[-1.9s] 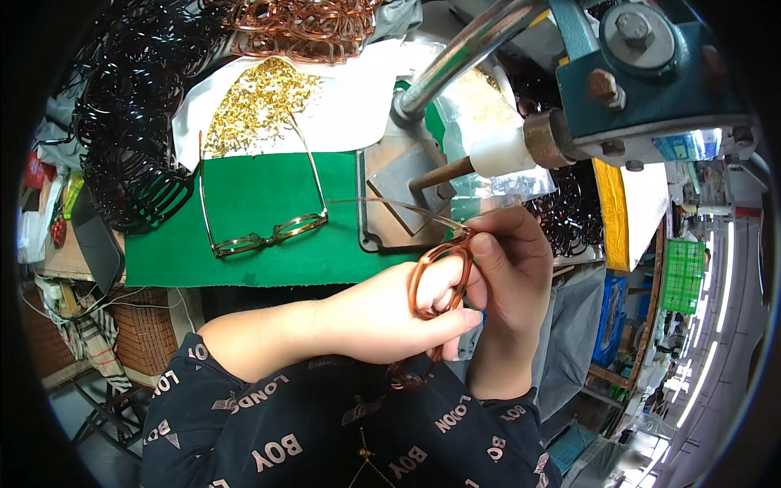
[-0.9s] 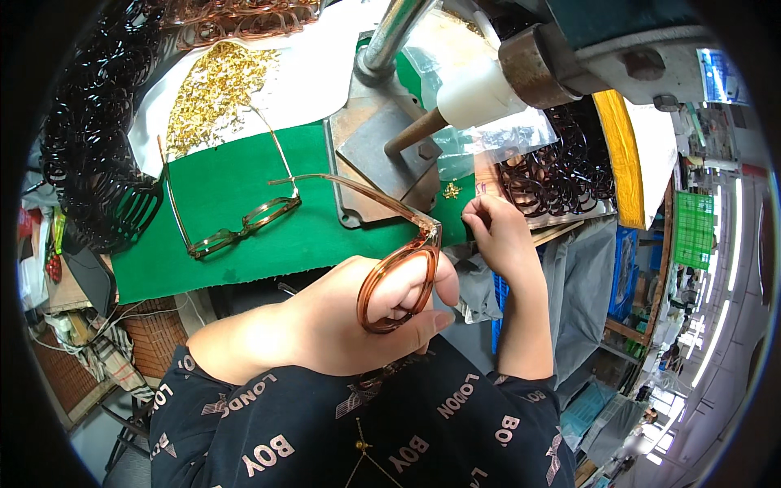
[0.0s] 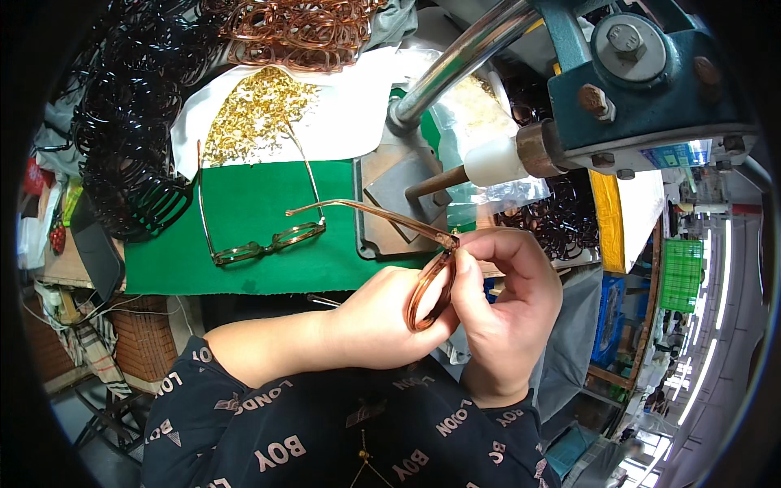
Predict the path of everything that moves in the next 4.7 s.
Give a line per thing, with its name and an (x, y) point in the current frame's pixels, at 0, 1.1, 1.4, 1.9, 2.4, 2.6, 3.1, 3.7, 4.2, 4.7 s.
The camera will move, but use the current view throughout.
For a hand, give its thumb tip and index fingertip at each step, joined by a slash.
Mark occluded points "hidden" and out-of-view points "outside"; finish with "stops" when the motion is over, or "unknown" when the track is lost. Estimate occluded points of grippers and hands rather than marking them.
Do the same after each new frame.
amber eyeglass frame: (432, 290) (439, 288) (444, 280) (425, 292) (411, 306) (412, 307) (434, 305) (431, 295) (432, 293) (427, 315)
left hand: (450, 319)/(454, 298) (458, 310)/(462, 294) (472, 298)/(475, 282) (449, 313)/(455, 287) (449, 334)/(462, 307) (444, 334)/(458, 307) (461, 332)/(467, 311) (457, 317)/(461, 300) (448, 317)/(457, 289) (473, 344)/(480, 326)
right hand: (459, 260)/(471, 251) (468, 254)/(472, 245) (471, 244)/(474, 235) (493, 235)/(481, 229) (470, 256)/(470, 255) (469, 257)/(472, 255) (471, 262)/(474, 259) (477, 266)/(481, 259) (463, 263)/(471, 256) (461, 267)/(458, 245)

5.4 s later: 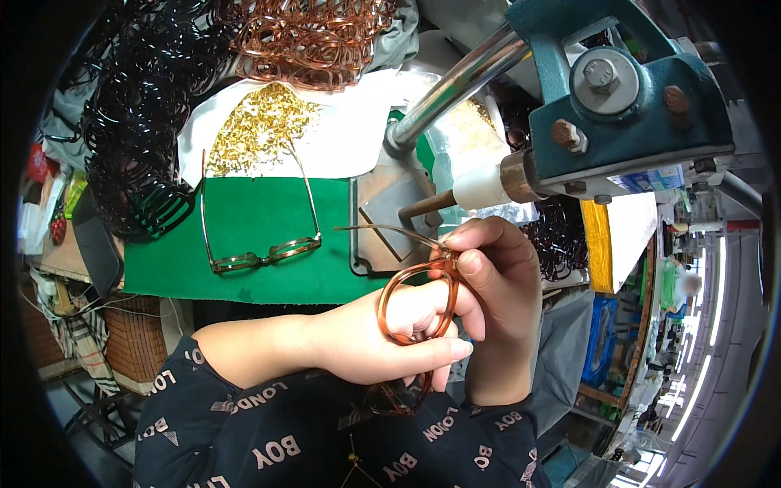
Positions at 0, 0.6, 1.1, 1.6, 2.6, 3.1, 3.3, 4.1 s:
amber eyeglass frame: (419, 320) (436, 291) (482, 248) (492, 264) (294, 247) stops
amber eyeglass frame: hidden hidden hidden hidden hidden hidden (143, 72) (418, 172)
metal press lever: (743, 194) (743, 194) (743, 194) (708, 259) hidden hidden hidden (741, 197)
left hand: (465, 350)/(472, 335) (485, 303)/(490, 295) (535, 237)/(522, 278) (534, 244)/(532, 283) (265, 50)/(261, 30) (217, 20)/(254, 2) (128, 69)/(190, 29) (431, 278)/(419, 183)
right hand: (458, 259)/(456, 242) (511, 258)/(499, 219) (568, 263)/(564, 244) unknown

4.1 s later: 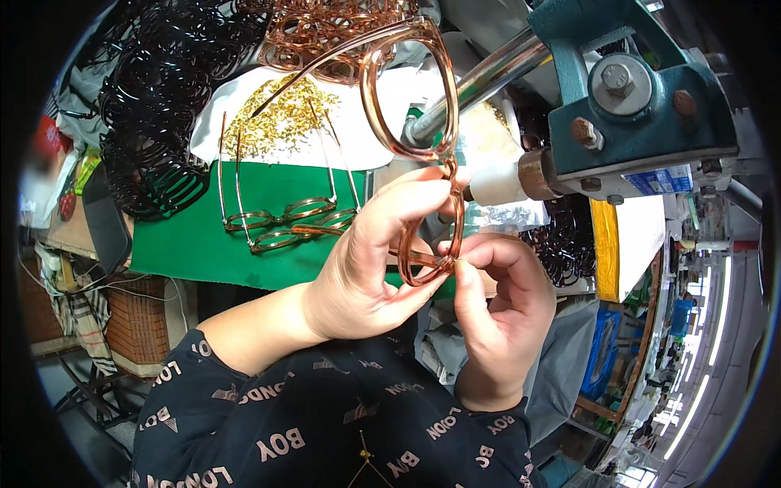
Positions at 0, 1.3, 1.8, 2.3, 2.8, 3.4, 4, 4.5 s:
amber eyeglass frame: (433, 165) (465, 136) (422, 227) (403, 319) (427, 306) (422, 320) (440, 305) (440, 311)
left hand: (441, 271)/(435, 172) (498, 219)/(450, 89) (433, 328)/(466, 207) (431, 377)/(437, 346) (448, 329)/(444, 306) (460, 359)/(456, 344) (482, 344)/(473, 336) (466, 348)/(456, 337)
right hand: (456, 267)/(467, 259) (732, 323)/(724, 268) (459, 259)/(463, 260) (455, 262)/(459, 260) (455, 277)/(461, 271) (465, 283)/(473, 268) (478, 257)/(478, 234) (475, 262)/(477, 241)

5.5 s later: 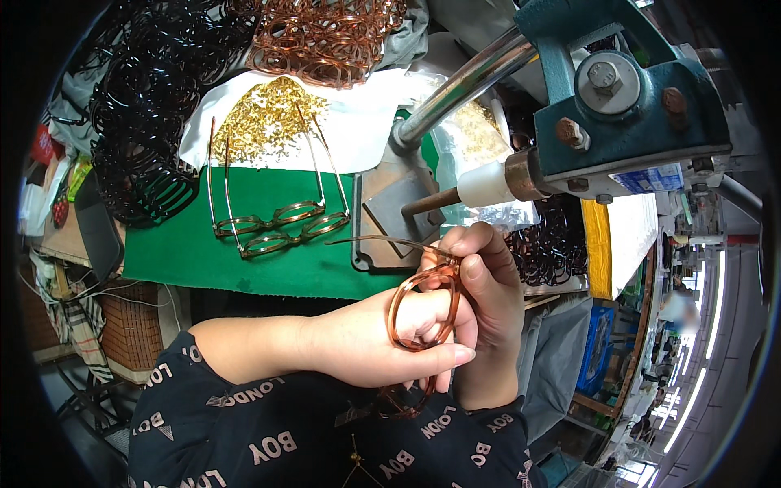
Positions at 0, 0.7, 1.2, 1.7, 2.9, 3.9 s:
amber eyeglass frame: (423, 323) (426, 309) (416, 319) (409, 320) (419, 305) (416, 325)
left hand: (472, 356)/(464, 354) (451, 345)/(439, 338) (426, 347)/(422, 338) (421, 352)/(423, 343) (443, 329)/(440, 310) (456, 361)/(452, 352)
right hand: (464, 263)/(460, 249) (453, 270)/(452, 256) (458, 268)/(460, 266) (457, 270)/(461, 270) (445, 278)/(450, 269) (456, 284)/(461, 264)

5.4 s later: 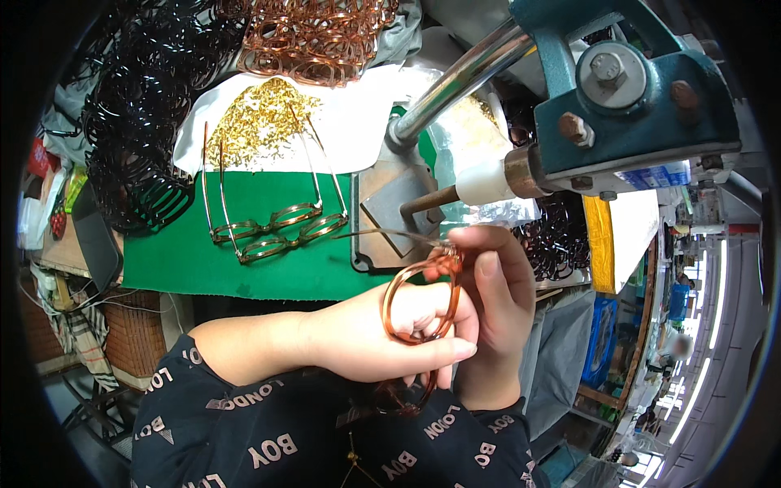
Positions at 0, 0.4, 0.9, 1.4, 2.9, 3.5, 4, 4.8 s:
amber eyeglass frame: (421, 320) (472, 252) (496, 253) (498, 239) (296, 239) stops
amber eyeglass frame: hidden hidden hidden hidden (189, 115) (388, 157) (406, 169) (429, 153)
left hand: (470, 350)/(462, 348) (527, 255)/(516, 274) (547, 243)/(537, 278) (515, 268)/(494, 287) (144, 141)/(215, 61) (389, 285)/(352, 122) (415, 269)/(412, 185) (457, 273)/(415, 141)
right hand: (480, 258)/(461, 232) (541, 269)/(533, 246) unknown

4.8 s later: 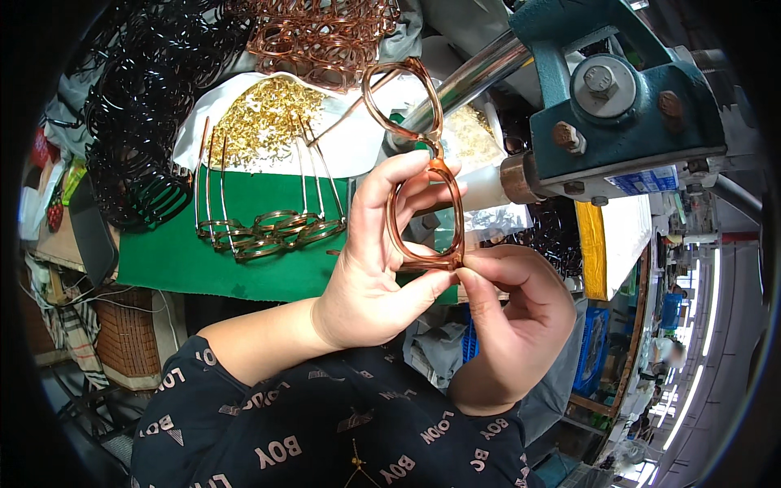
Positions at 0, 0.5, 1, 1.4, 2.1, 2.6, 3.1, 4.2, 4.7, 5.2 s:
amber eyeglass frame: (427, 159) (465, 121) (464, 141) (387, 182) (377, 322) (400, 334) (418, 327) (428, 304) stops
left hand: (452, 275)/(415, 146) (511, 228)/(455, 104) (496, 229)/(442, 101) (402, 264)/(364, 126) (410, 379)/(425, 357) (430, 370)/(432, 356) (452, 356)/(448, 345) (458, 329)/(466, 306) (453, 330)/(457, 317) (457, 327)/(460, 308)
right hand: (465, 274)/(476, 261) (747, 347)/(760, 296) unknown

